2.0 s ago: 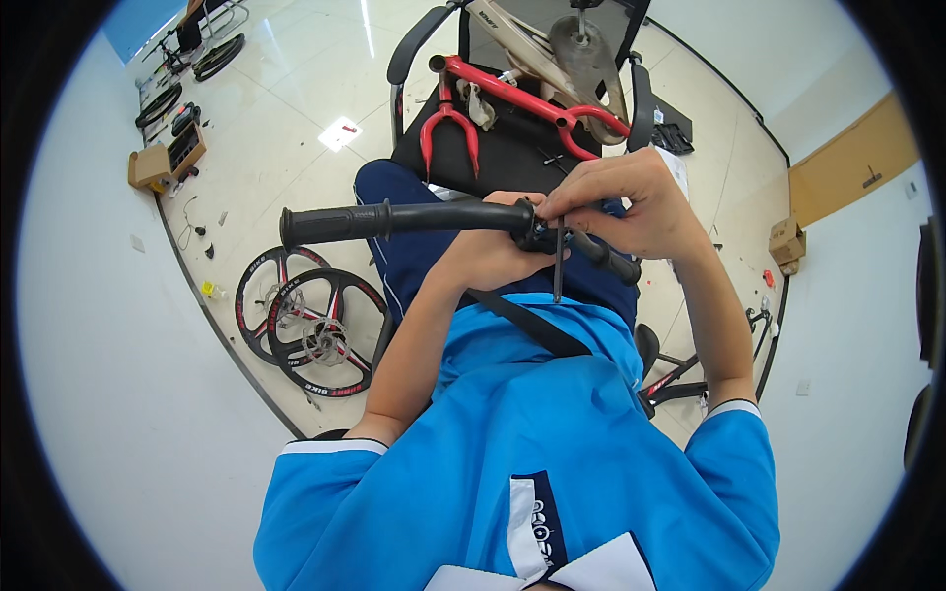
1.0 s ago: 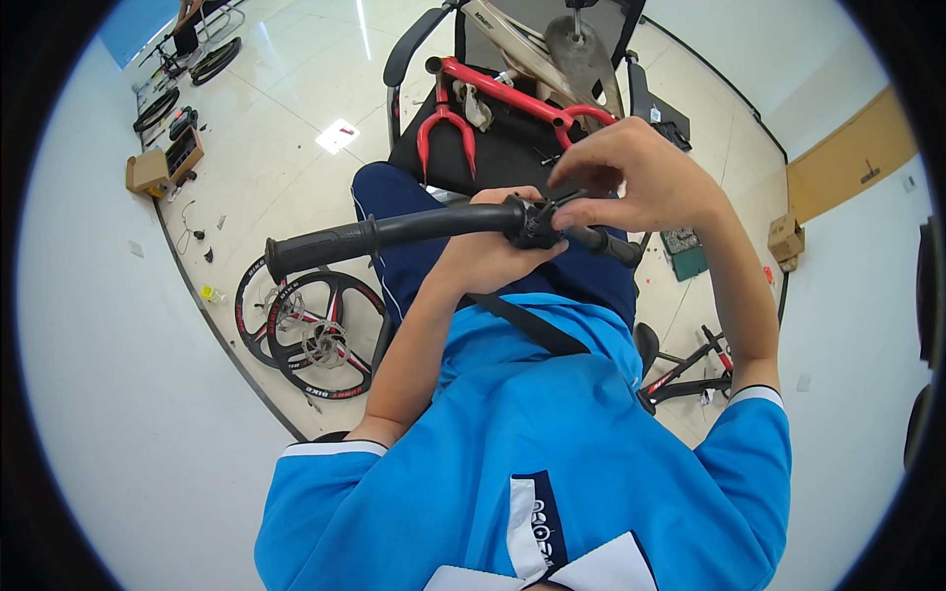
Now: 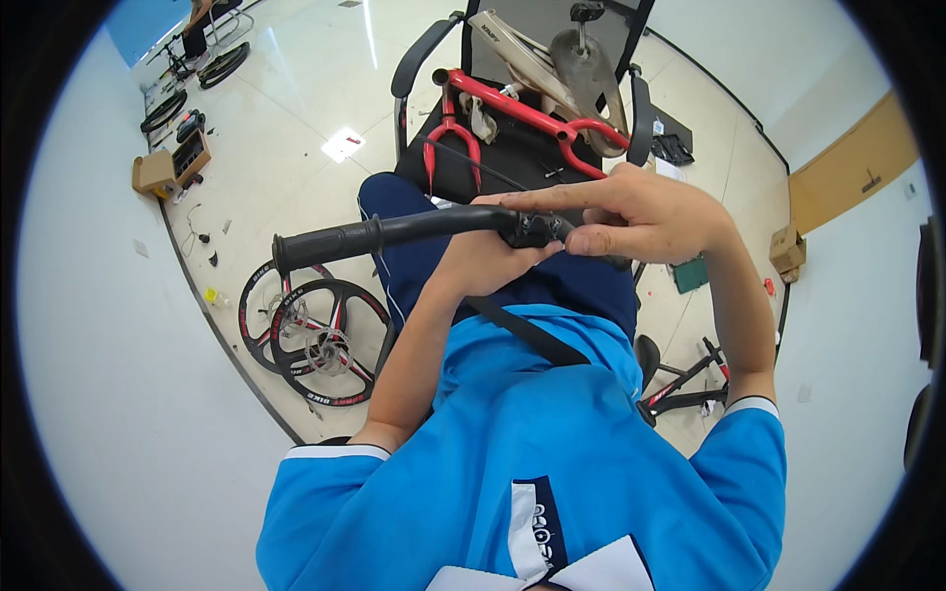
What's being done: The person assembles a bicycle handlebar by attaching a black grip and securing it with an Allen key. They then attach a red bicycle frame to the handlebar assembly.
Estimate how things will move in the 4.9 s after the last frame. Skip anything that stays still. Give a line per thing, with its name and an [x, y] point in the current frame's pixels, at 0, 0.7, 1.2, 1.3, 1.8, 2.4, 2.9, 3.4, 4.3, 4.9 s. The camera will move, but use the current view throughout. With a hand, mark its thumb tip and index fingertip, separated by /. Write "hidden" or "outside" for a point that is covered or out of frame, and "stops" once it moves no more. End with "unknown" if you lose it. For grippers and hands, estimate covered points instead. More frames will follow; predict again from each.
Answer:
black handlebar with stem: [526, 229] [521, 224] [521, 229] [522, 228] [529, 242] [536, 242] [530, 232] [532, 246] [538, 240] [542, 249]
black Allen key: [476, 167] [572, 213] [563, 228] [557, 259] [522, 180] [515, 233] [508, 281] [528, 285] [564, 292] [503, 221]
left hand: [553, 252]/[544, 232] [550, 254]/[533, 232] [553, 257]/[534, 222] [548, 257]/[530, 220] [560, 279]/[550, 248] [560, 277]/[550, 233] [551, 270]/[537, 222] [566, 290]/[558, 249] [569, 276]/[554, 227] [568, 269]/[556, 253]
right hand: [569, 254]/[520, 204] [571, 262]/[572, 215] [583, 255]/[580, 239] [599, 309]/[562, 271] [561, 267]/[526, 205] [569, 205]/[559, 148] [609, 372]/[539, 280] [554, 275]/[537, 225] [596, 379]/[567, 313] [513, 230]/[494, 224]

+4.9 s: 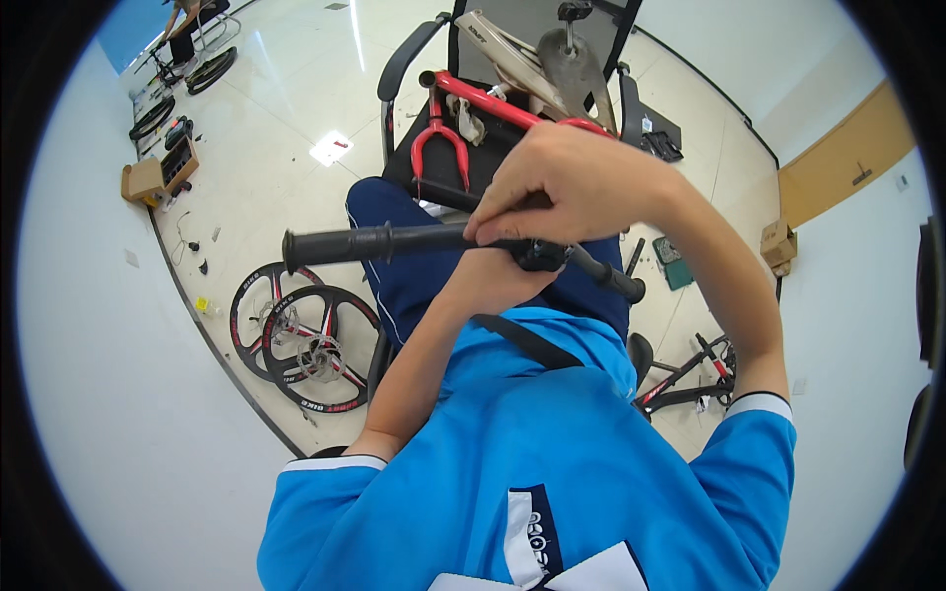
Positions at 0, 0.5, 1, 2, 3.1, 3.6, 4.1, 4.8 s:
black handlebar with stem: [532, 251] [515, 268] [506, 241] [490, 214] [506, 230] [506, 235] [509, 243] [512, 255]
black Allen key: [493, 226] [444, 175] [523, 226] hidden [543, 227] [547, 235] [546, 241] [540, 242]
left hand: [560, 271]/[546, 255] [532, 329]/[551, 251] [540, 274]/[536, 236] [537, 232]/[505, 205] [551, 267]/[533, 235] [547, 277]/[535, 244] [550, 288]/[544, 255] [536, 301]/[548, 274]
right hand: [503, 234]/[483, 228] [529, 255]/[471, 208] [500, 226]/[507, 184] [507, 212]/[531, 210] [543, 216]/[560, 225] [549, 227]/[567, 238] [551, 237]/[567, 246] [547, 258]/[563, 260]

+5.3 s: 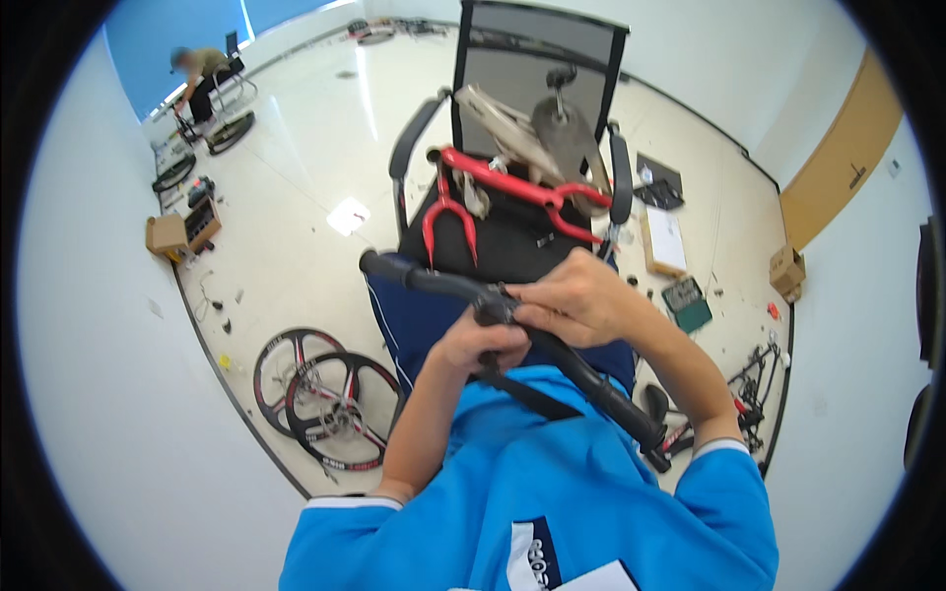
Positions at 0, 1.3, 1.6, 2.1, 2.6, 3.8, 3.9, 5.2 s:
black handlebar with stem: [495, 307] [566, 334] [567, 331] [542, 312] [507, 297] [517, 306] stops
black Allen key: hidden hidden hidden [569, 301] [580, 245] [579, 261] stops
left hand: [515, 339]/[534, 320] [599, 364]/[596, 347] [598, 351]/[595, 339] [570, 330]/[559, 302] [541, 298]/[525, 290] [559, 312]/[539, 299] stops
right hand: [524, 319]/[508, 298] [608, 352]/[604, 341] [607, 356]/[601, 342] [577, 315]/[591, 315] [588, 252]/[573, 268] [558, 280]/[558, 271] [557, 280]/[557, 270] [560, 281]/[546, 255]

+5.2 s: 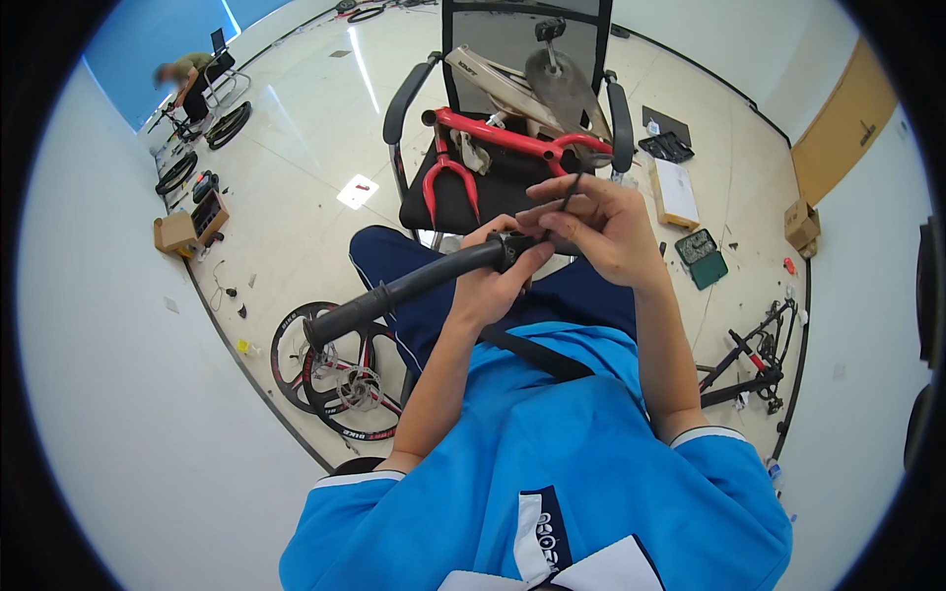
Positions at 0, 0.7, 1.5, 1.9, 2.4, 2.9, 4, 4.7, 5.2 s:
black handlebar with stem: [507, 250] [513, 252] [505, 243] [520, 254] [510, 244] [510, 246] [511, 248] [532, 255] [511, 262]
black Allen key: [566, 199] [559, 200] [585, 202] [558, 193] [567, 216] [564, 222] [562, 228] [558, 275] [533, 215]
left hand: [550, 252]/[539, 244] [558, 254]/[543, 249] [550, 244]/[533, 242] [569, 263]/[550, 252] [554, 258]/[531, 241] [553, 260]/[535, 243] [555, 264]/[533, 251] [571, 269]/[549, 253] [553, 274]/[529, 247]
right hand: [549, 219]/[533, 194] [563, 223]/[553, 204] [561, 223]/[544, 192] [550, 226]/[554, 210] [591, 226]/[585, 217] [586, 233]/[580, 223] [579, 236]/[568, 227] [551, 355]/[536, 341] [494, 165]/[486, 179]

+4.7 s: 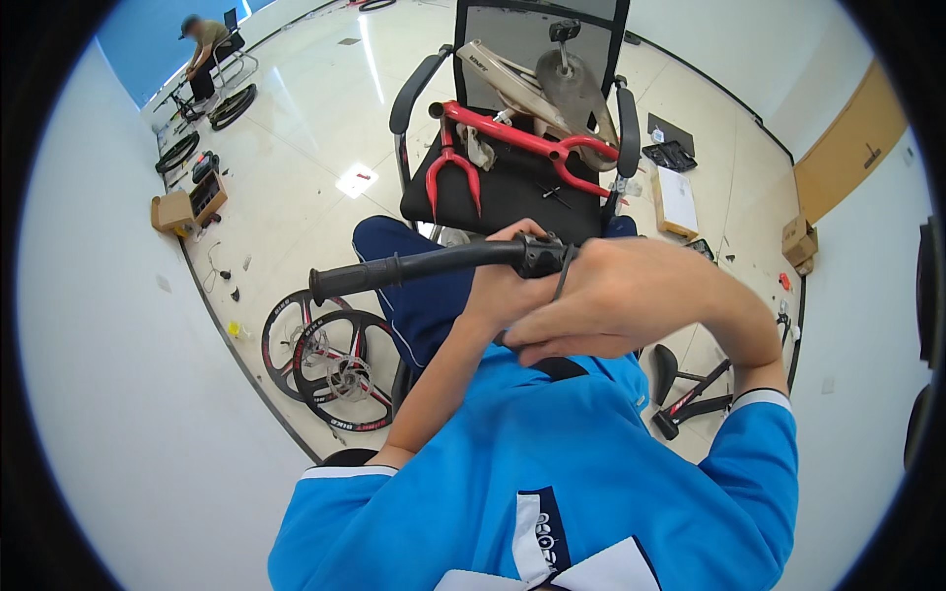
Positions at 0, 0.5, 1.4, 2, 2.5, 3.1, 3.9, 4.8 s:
black handlebar with stem: [535, 256] [514, 261] [469, 223] [514, 251] [514, 267] [479, 227] [458, 223] [435, 188]
black Allen key: [563, 276] [537, 215] [517, 242] [520, 226] [521, 217] [545, 211] [537, 212] [474, 150]
left hand: [573, 272]/[552, 254] [556, 276]/[533, 247] [508, 223]/[486, 214] [561, 257]/[533, 228] [563, 283]/[534, 251] [524, 225]/[495, 215] [496, 214]/[468, 209] [478, 186]/[440, 151]
right hand: [552, 356]/[538, 342] [503, 163]/[493, 177] [541, 276]/[532, 285] [447, 201]/[414, 194] [479, 183]/[471, 200] [587, 200]/[578, 211] [590, 208]/[574, 206] [447, 168]/[480, 158]

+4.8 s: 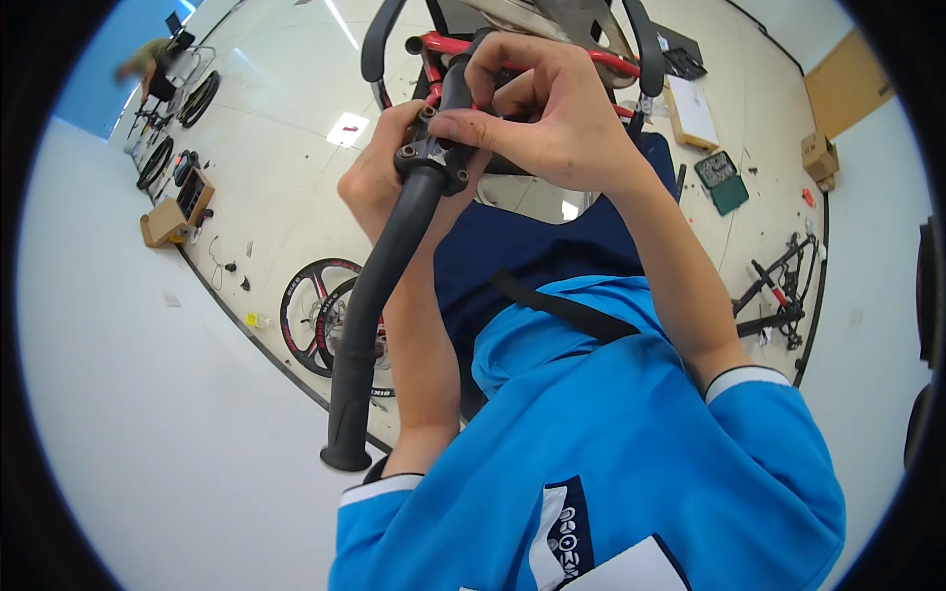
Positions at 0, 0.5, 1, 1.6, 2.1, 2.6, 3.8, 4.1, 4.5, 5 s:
black handlebar with stem: [433, 154] [399, 206] [452, 211] [614, 149] [606, 154] [601, 61] outside outside outside outside
black Allen key: [482, 106] [510, 97] [519, 94] hidden hidden hidden hidden hidden hidden hidden
red bicycle fork: [433, 81] [433, 81] [433, 81] [438, 106] [435, 125] [479, 65] [516, 58] [508, 39] [507, 5] outside
left hand: [489, 141]/[431, 106] [436, 178]/[404, 182] [490, 207]/[466, 199] [434, 100]/[408, 111] [444, 126]/[419, 128] [494, 97]/[468, 74] [530, 101]/[512, 64] [527, 74]/[512, 44] [576, 4]/outside [570, 11]/outside
right hand: [444, 132]/[487, 109] [567, 120]/[575, 111] [529, 179]/[520, 154] [619, 157]/[623, 177] [614, 161]/[611, 185] [621, 64]/[605, 94] outside/[585, 19] outside outside outside

